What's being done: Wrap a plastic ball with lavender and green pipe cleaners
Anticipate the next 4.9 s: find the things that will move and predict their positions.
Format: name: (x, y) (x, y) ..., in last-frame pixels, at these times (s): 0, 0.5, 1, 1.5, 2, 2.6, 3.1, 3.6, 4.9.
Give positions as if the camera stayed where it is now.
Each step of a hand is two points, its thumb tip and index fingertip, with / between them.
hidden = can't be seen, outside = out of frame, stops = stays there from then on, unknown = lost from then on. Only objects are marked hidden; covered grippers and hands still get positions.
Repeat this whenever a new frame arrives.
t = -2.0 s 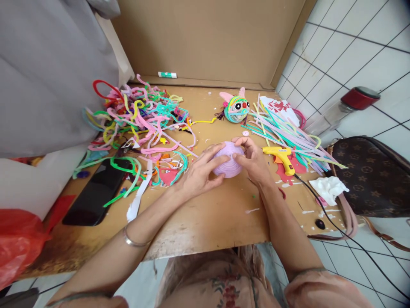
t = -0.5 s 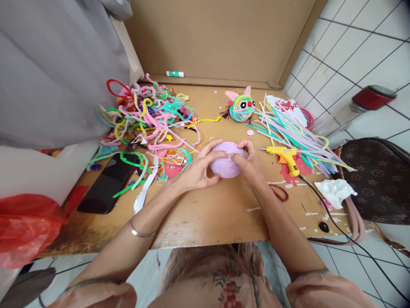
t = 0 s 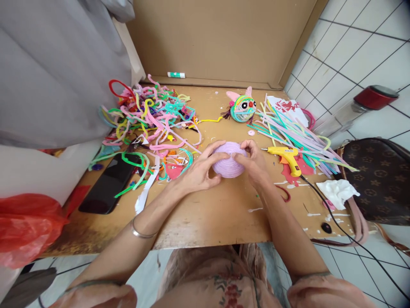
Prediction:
left hand: (219, 175)/(231, 157) (218, 175)/(232, 158) (218, 176)/(232, 159) (218, 175)/(228, 157) (232, 164)/(224, 143) (231, 172)/(232, 158) (229, 170)/(227, 168) (227, 164)/(228, 155) (225, 160)/(222, 157)

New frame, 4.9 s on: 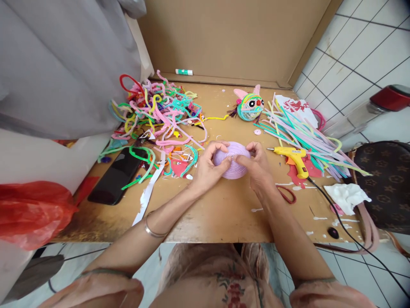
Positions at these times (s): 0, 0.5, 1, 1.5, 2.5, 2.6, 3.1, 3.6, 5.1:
red-handled scissors: (283, 192) (283, 192) (283, 192) (283, 192) (271, 193) (271, 191) (291, 181) (252, 131) (253, 145)
right hand: (235, 156)/(248, 151) (235, 156)/(248, 150) (233, 153)/(245, 148) (234, 152)/(246, 148) (278, 179)/(276, 175) (278, 191)/(276, 187) (289, 189)/(292, 172) (264, 132)/(247, 130) (265, 143)/(249, 146)

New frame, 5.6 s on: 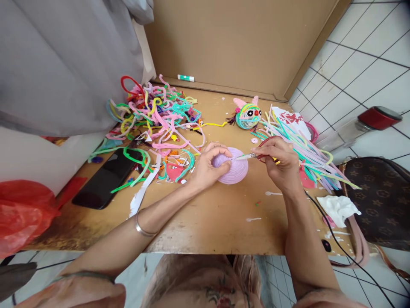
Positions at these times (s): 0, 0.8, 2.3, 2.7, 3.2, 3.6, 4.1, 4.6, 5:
red-handled scissors: (254, 155) (251, 156) (250, 155) (268, 154) (268, 179) hidden hidden hidden (281, 183)
left hand: (228, 162)/(230, 159) (230, 162)/(232, 159) (230, 163)/(233, 160) (229, 162)/(231, 160) (230, 163)/(232, 160) (231, 165)/(234, 161) (231, 161)/(228, 158) (231, 164)/(224, 158) (230, 163)/(221, 157)
right hand: (265, 152)/(249, 154) (264, 154)/(248, 155) (261, 154)/(245, 155) (272, 160)/(264, 150) (269, 181)/(265, 179) (232, 159)/(238, 140) (236, 162)/(239, 143) (234, 165)/(237, 143) (245, 146)/(243, 148)

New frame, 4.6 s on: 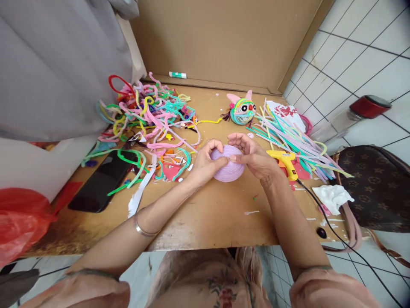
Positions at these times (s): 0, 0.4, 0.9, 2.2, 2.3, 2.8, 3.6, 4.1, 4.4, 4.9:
left hand: (227, 160)/(219, 154) (226, 158)/(216, 153) (227, 159)/(217, 153) (228, 159)/(216, 154) (227, 158)/(217, 154) (230, 161)/(221, 147) (229, 161)/(221, 150) (221, 153)/(222, 150) (228, 162)/(221, 150) (230, 165)/(218, 151)
right hand: (229, 160)/(231, 139) (239, 141)/(238, 144) (227, 160)/(236, 150) (227, 160)/(237, 150) (227, 160)/(237, 149) (229, 160)/(236, 151) (229, 163)/(236, 151) (230, 160)/(236, 151) (233, 156)/(238, 149) (234, 154)/(238, 148)

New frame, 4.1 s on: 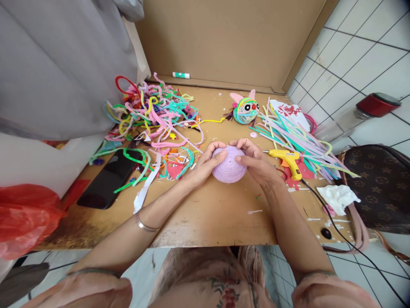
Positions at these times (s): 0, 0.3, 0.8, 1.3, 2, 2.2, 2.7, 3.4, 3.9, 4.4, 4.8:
plastic ball half wrapped in lavender pipe cleaners: (229, 164) (229, 164) (229, 164) (229, 162) (231, 165) (231, 165) (223, 155) (221, 156) (219, 155) (226, 150) (225, 150)
left hand: (225, 152)/(225, 149) (231, 161)/(224, 149) (233, 164)/(221, 150) (215, 146)/(217, 144) (231, 166)/(220, 142) (234, 170)/(223, 141) (231, 170)/(223, 138) (230, 165)/(228, 149) (226, 153)/(228, 156) (209, 147)/(215, 154) (209, 150)/(209, 150)
right hand: (234, 159)/(239, 150) (237, 155)/(241, 148) (238, 153)/(241, 147) (251, 140)/(243, 142) (252, 141)/(243, 139) (253, 141)/(243, 139) (258, 133)/(259, 141) (241, 149)/(235, 139) (230, 160)/(223, 153) (228, 155)/(232, 135) (229, 154)/(236, 134)

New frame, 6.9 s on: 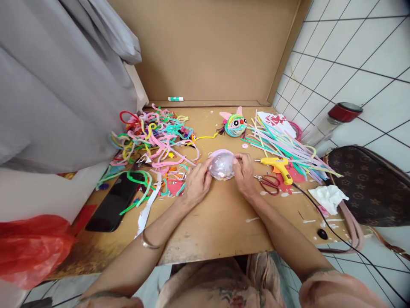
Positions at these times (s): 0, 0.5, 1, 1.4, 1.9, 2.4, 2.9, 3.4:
plastic ball half wrapped in lavender pipe cleaners: (222, 164) (219, 164) (218, 163) (218, 164) (217, 165) (218, 170) (220, 173) hidden
left hand: (208, 172)/(213, 160) (205, 172)/(206, 156) (219, 179)/(208, 155) (202, 160)/(214, 157) (202, 160)/(223, 167) stops
right hand: (236, 160)/(233, 160) (240, 157)/(232, 157) (239, 157)/(229, 157) (258, 153)/(245, 149) (251, 144)/(234, 134) (234, 146)/(219, 143) (239, 151)/(223, 146) (247, 146)/(232, 149)

